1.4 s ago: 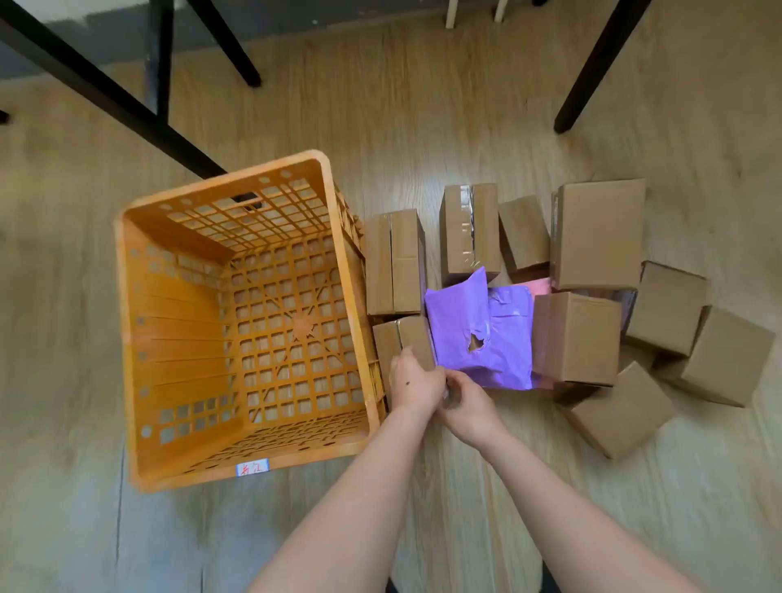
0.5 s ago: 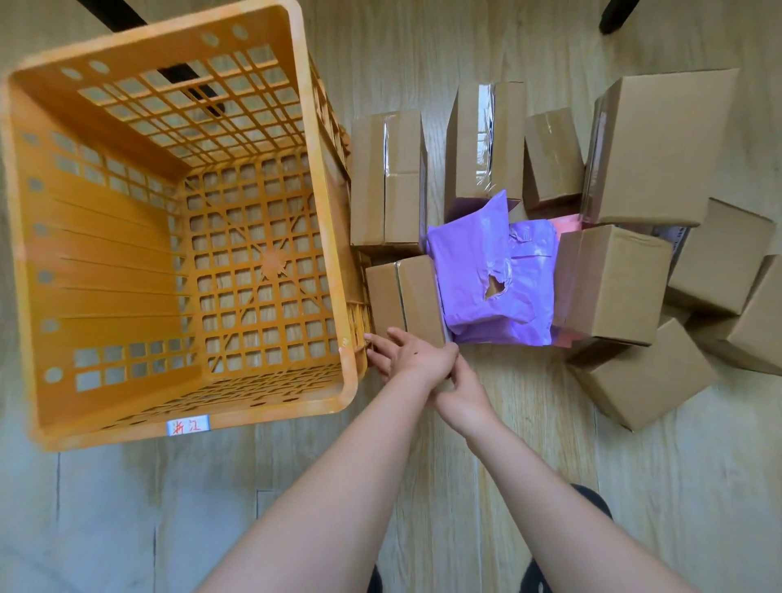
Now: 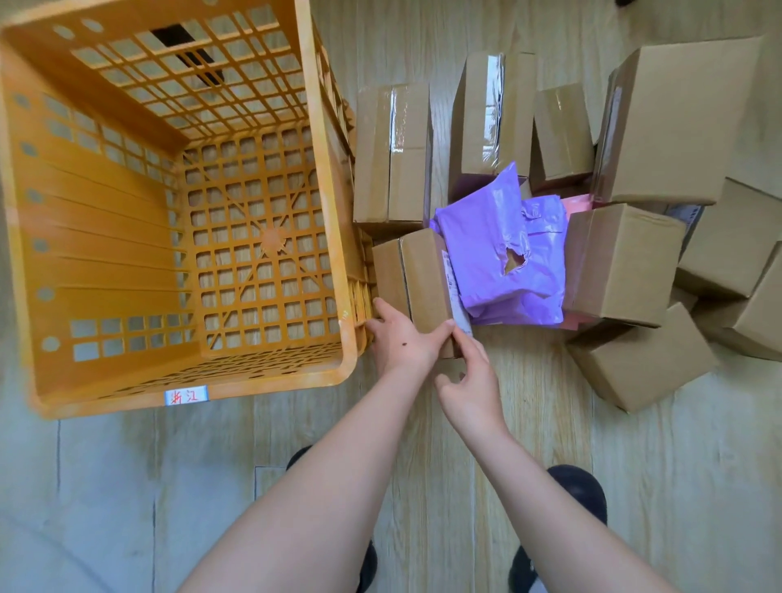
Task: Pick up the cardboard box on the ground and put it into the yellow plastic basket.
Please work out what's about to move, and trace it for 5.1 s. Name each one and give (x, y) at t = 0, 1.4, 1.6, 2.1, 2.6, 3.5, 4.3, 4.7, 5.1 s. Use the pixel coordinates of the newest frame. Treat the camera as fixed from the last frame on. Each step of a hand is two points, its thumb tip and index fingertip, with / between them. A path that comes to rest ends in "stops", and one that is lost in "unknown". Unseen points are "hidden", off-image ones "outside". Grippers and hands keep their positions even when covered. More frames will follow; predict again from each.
small cardboard box with white label: (415, 284) (111, 86) (145, 99) (231, 119) (291, 135) stops
cardboard box with yellow-marked label: (392, 156) (392, 156) (392, 156) (392, 156) (392, 156) (392, 156) (395, 133) (398, 144) (401, 127)
left hand: (451, 319)/(374, 299) (20, 141)/(46, 129) (91, 164)/(103, 152) (209, 176)/(208, 174) (269, 196)/(261, 177) (277, 52)/(283, 54) (422, 172)/(366, 167) (434, 214)/(360, 164) (450, 195)/(363, 144)
right hand: (445, 381)/(450, 326) (169, 151)/(193, 132) (178, 172)/(195, 140) (234, 157)/(255, 147) (293, 189)/(305, 173) (355, 101)/(340, 62) (406, 233)/(424, 199) (405, 261)/(418, 229) (429, 242)/(448, 206)

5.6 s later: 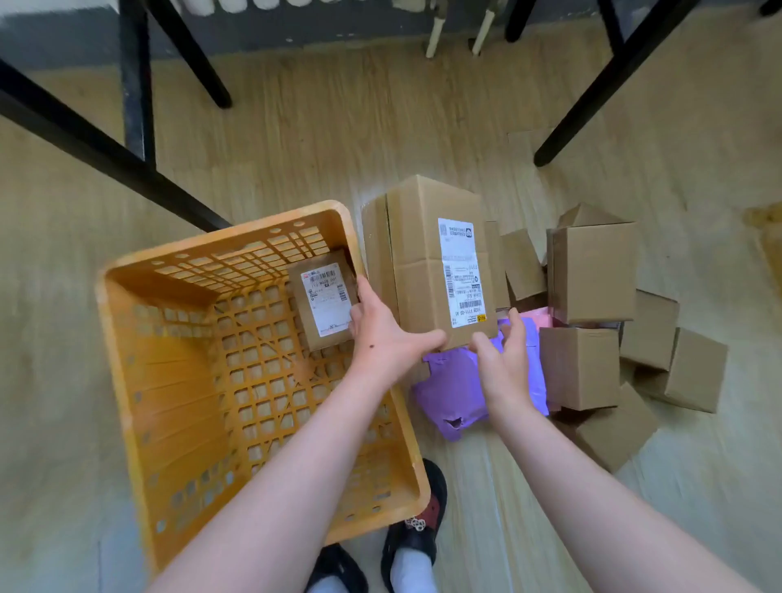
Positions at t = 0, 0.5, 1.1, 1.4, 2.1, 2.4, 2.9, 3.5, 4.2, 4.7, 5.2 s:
cardboard box with yellow-marked label: (430, 263) (276, 300) (244, 330) (268, 323) stops
cardboard box with handwritten sticker: (496, 263) (496, 263) (496, 263) (496, 263) (496, 263) (496, 263) (496, 263) (496, 263) (476, 265) (476, 269) (487, 261)
left hand: (447, 333)/(362, 276) (257, 382)/(247, 339) (206, 376)/(199, 352) (234, 371)/(218, 347) (255, 367)/(248, 340) (257, 344)/(262, 340) (336, 329)/(335, 350) (519, 365)/(532, 388) (468, 314)/(469, 302) (465, 319)/(465, 301) (498, 320)/(477, 287)
right hand: (473, 335)/(506, 306) (322, 344)/(335, 317) (273, 376)/(278, 354) (293, 371)/(293, 349) (275, 388)/(285, 347) (278, 369)/(269, 335) (384, 368)/(364, 354) (552, 408)/(544, 397) (470, 321)/(518, 289) (461, 309)/(509, 285) (471, 346)/(531, 292)

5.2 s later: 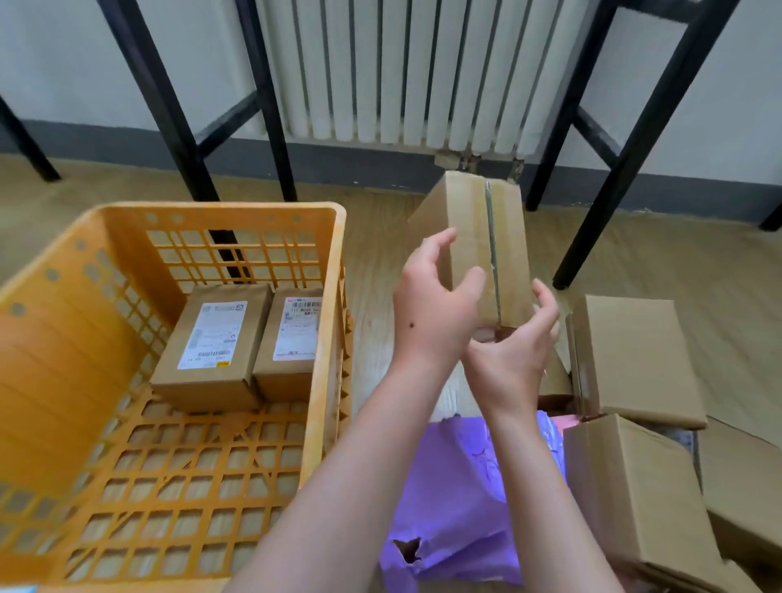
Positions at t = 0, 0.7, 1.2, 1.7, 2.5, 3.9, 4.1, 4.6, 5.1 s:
cardboard box with handwritten sticker: (477, 248) (174, 197) (147, 296) (152, 302) (236, 308) (289, 310) stops
large cardboard box with white label: (635, 359) (635, 359) (635, 359) (635, 359) (635, 359) (635, 359) (635, 359) (625, 346) (572, 280)
left hand: (477, 266)/(453, 225) (174, 186)/(158, 222) (99, 290)/(111, 309) (95, 301)/(98, 309) (181, 316)/(184, 306) (503, 322)/(514, 324) (545, 344)/(550, 342) (549, 363)/(555, 360) (514, 315)/(500, 295)
right hand: (441, 315)/(529, 277) (189, 359)/(192, 247) (155, 337)/(214, 293) (155, 344)/(186, 312) (228, 330)/(272, 316) (514, 341)/(520, 314) (582, 385)/(621, 347) (587, 390)/(663, 344) (568, 310)/(628, 287)

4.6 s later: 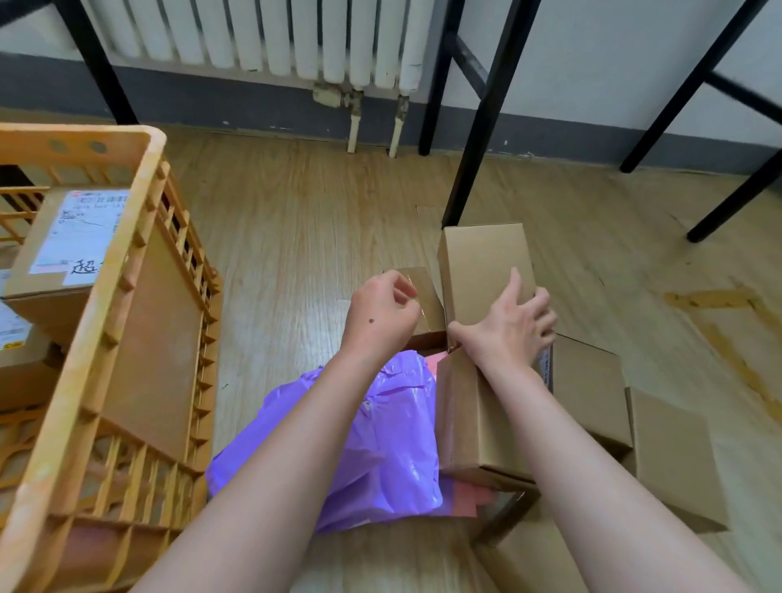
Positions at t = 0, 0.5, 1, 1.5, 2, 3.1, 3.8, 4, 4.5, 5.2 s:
large cardboard box with white label: (489, 279) (424, 209) (292, 133) outside outside (63, 443) (26, 454) stops
taped cardboard box with white label: (479, 422) (479, 422) (479, 422) (479, 422) (479, 422) (479, 422) (479, 422) (479, 422) (479, 422) (452, 348)
left hand: (407, 301)/(415, 297) (359, 250)/(348, 230) (153, 104)/(195, 103) outside outside (29, 431)/(39, 423) (76, 172)/(76, 175) (245, 216)/(247, 217) (429, 329)/(437, 333) (411, 291)/(396, 288)
right hand: (453, 325)/(519, 272) (416, 240)/(478, 213) (351, 153)/(328, 163) (58, 162)/(11, 168) outside (92, 212)/(100, 163) (147, 248)/(124, 227) (262, 291)/(243, 272) (441, 385)/(533, 337) (453, 315)/(531, 275)

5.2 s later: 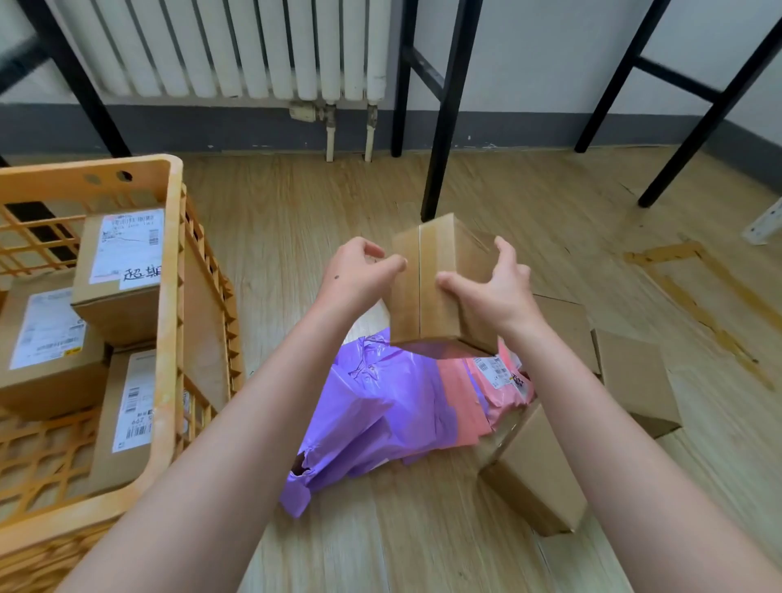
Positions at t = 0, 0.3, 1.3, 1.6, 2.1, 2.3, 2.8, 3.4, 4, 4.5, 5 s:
taped cardboard box with white label: (440, 287) (402, 227) outside outside (13, 441) (32, 446) (37, 454) stops
left hand: (404, 257)/(391, 259) (367, 190)/(363, 213) outside outside (78, 428)/outside (71, 427)/(11, 378) (60, 329)/(60, 329) (222, 191)/(230, 198) (430, 263)/(436, 267) (510, 314)/(520, 315) (494, 326)/(502, 328)
right hand: (438, 273)/(496, 238) (435, 201)/(419, 214) (71, 179)/(91, 153) (26, 210)/(43, 173) (138, 207)/(150, 172) (144, 226)/(149, 189) (124, 252)/(123, 214) (233, 246)/(223, 223) (438, 304)/(430, 286) (529, 342)/(543, 326) (525, 353)/(563, 341)

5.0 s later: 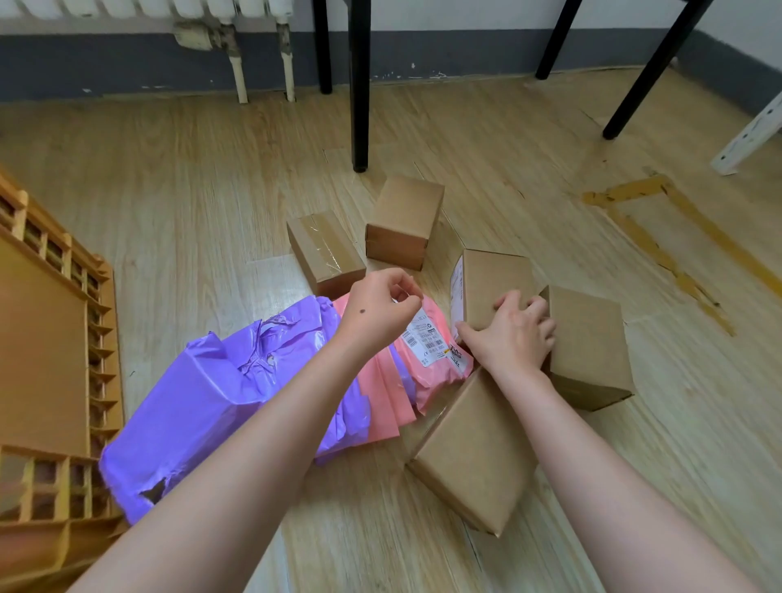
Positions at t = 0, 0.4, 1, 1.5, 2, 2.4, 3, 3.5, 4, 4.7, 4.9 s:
cardboard box with blue-marked label: (492, 291) (480, 254) (193, 116) hidden hidden hidden hidden hidden outside hidden hidden
left hand: (410, 297)/(420, 298) (392, 286)/(402, 287) (186, 148)/(219, 164) outside outside outside outside outside outside outside outside
right hand: (458, 323)/(503, 305) (448, 291)/(489, 275) (249, 172)/(305, 146) outside outside outside outside outside outside outside outside

